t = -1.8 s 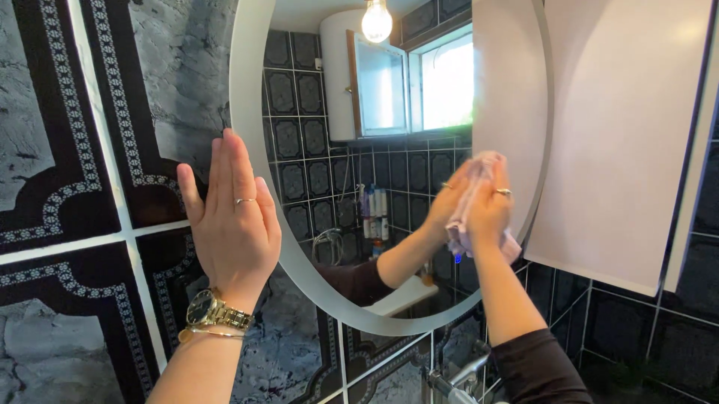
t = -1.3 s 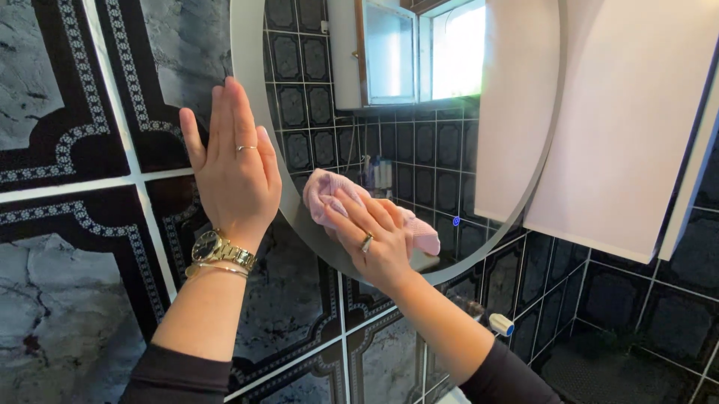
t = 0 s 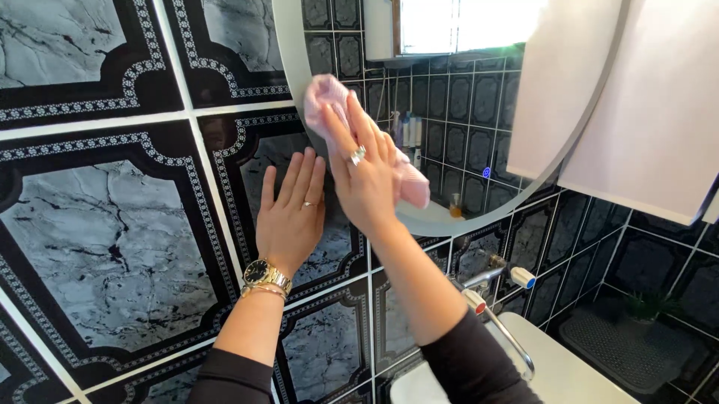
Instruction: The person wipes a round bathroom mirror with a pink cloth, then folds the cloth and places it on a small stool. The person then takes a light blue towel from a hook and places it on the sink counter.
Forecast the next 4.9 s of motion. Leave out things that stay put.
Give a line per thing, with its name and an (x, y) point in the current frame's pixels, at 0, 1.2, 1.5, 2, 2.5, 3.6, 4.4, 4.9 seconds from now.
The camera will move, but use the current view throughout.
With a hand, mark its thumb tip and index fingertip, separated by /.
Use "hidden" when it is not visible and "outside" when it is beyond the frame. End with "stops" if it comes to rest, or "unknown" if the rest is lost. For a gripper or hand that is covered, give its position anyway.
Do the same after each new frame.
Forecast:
pink cloth: (348, 135) (490, 152) (430, 182) (525, 166) (435, 145) (511, 152) (393, 200) (352, 61)
right hand: (336, 144)/(329, 113) (502, 132)/(501, 131) (442, 164)/(440, 150) (543, 144)/(560, 126) (434, 138)/(431, 113) (524, 137)/(531, 123) (382, 225)/(360, 217) (316, 85)/(289, 77)

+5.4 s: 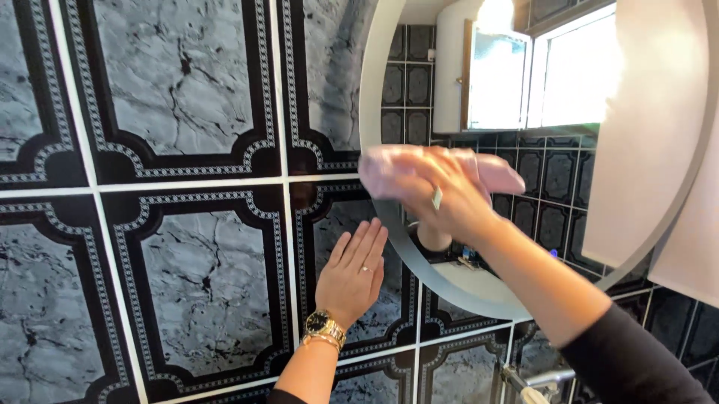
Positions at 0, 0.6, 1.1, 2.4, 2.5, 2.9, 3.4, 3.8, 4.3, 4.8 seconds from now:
pink cloth: (427, 168) (431, 94) outside outside outside (614, 13) (651, 183) (568, 150) (512, 190) (646, 218)
left hand: (383, 259)/(385, 229) (384, 171)/(380, 132) (383, 175)/(382, 135) (392, 182)/(379, 137) (392, 181)/(379, 136) (390, 179)/(378, 133) (396, 173)/(383, 125) (402, 163)/(390, 116) (396, 209)/(388, 172) (388, 220)/(379, 182)
right hand: (400, 192)/(379, 180) (402, 115)/(389, 98) outside outside outside outside (686, 164)/(701, 152) (581, 141)/(603, 113) (506, 194)/(513, 171) (671, 203)/(692, 183)

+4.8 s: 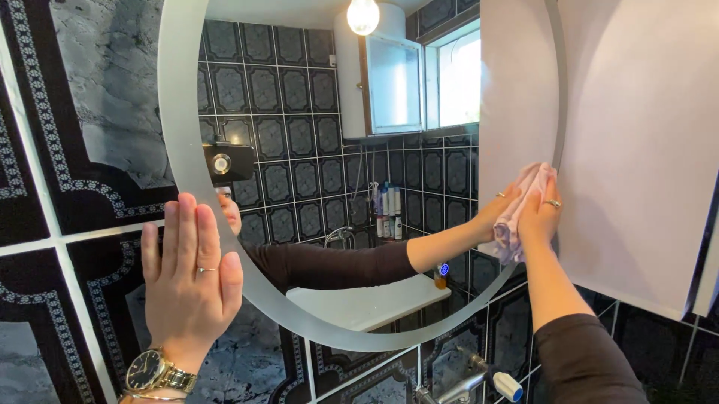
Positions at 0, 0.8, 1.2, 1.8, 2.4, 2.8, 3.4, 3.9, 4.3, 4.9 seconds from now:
pink cloth: (521, 209) (399, 265) (503, 252) (345, 298) (471, 283) (409, 209) (501, 229) (422, 230) (493, 176) (459, 190)
left hand: (231, 255)/(205, 211) (217, 248)/(198, 204) (221, 249)/(204, 203) (219, 246)/(199, 201) (218, 246)/(198, 201) (217, 245)/(199, 199) (213, 249)/(193, 202) (211, 252)/(193, 206) (208, 253)/(188, 206) (212, 257)/(196, 208)
right hand: (539, 193)/(552, 173) (398, 269)/(388, 258) (510, 243)/(519, 221) (330, 303)/(342, 268) (478, 279)/(486, 259) (415, 188)/(407, 181) (514, 212)/(521, 190) (424, 232)/(421, 206) (510, 163)/(522, 135) (458, 194)/(459, 170)

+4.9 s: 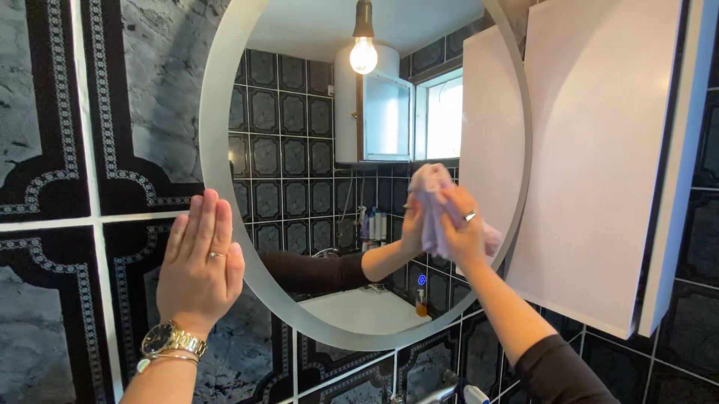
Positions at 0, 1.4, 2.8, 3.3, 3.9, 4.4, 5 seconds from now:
pink cloth: (438, 209) (381, 25) (408, 13) (515, 181) (316, 56) (358, 59) (490, 138)
left hand: (233, 245)/(227, 203) (197, 168)/(173, 111) (212, 181)/(213, 133) (222, 184)/(223, 130) (211, 179)/(212, 129) (202, 179)/(195, 125) (208, 182)/(203, 128)
right hand: (437, 212)/(439, 192) (394, 14)/outside outside (553, 150)/(536, 166) (317, 63)/(312, 22) (357, 59)/(356, 18) (505, 130)/(508, 105)

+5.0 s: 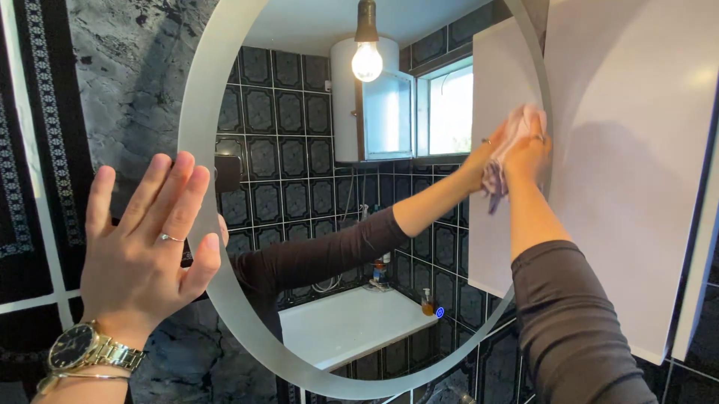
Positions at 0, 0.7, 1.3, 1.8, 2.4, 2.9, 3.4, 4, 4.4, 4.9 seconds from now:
pink cloth: (511, 151) (426, 224) (313, 316) (474, 299) (404, 342) (320, 333) (421, 282) (372, 353) (377, 276) (381, 335)
left hand: (210, 233)/(202, 172) (201, 226)/(193, 164) (190, 224)/(178, 162) (192, 218)/(188, 160) (209, 342)/(204, 286) (207, 398)/(202, 350) (202, 402)/(197, 348) (200, 396)/(187, 344) (194, 383)/(189, 338) (192, 356)/(189, 312)
right hand: (529, 143)/(532, 117) (435, 221)/(449, 202) (308, 334)/(290, 319) (480, 298)/(488, 274) (403, 350)/(412, 323) (313, 349)/(294, 335) (421, 287)/(436, 263) (364, 354)/(350, 339) (377, 287)/(384, 262) (377, 334)/(367, 314)

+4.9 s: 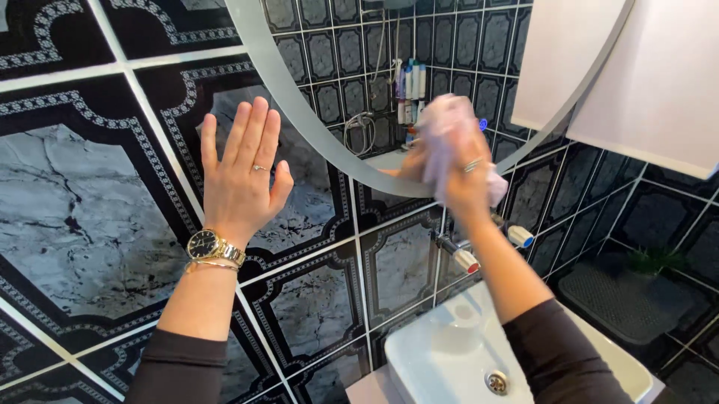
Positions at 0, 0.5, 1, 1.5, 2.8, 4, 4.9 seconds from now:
pink cloth: (449, 146) (389, 60) (503, 78) (356, 79) (301, 83) (506, 205) (440, 245)
left hand: (283, 159)/(276, 114) (268, 134)/(258, 75) (264, 141)/(261, 79) (259, 140)/(255, 76) (256, 162)/(229, 103) (393, 257)/(391, 225) (430, 250)/(421, 223)
right hand: (444, 146)/(436, 125) (392, 75)/(391, 21) (513, 78)/(526, 40) (349, 108)/(327, 80) (293, 118)/(260, 105) (506, 199)/(518, 175) (443, 241)/(447, 211)

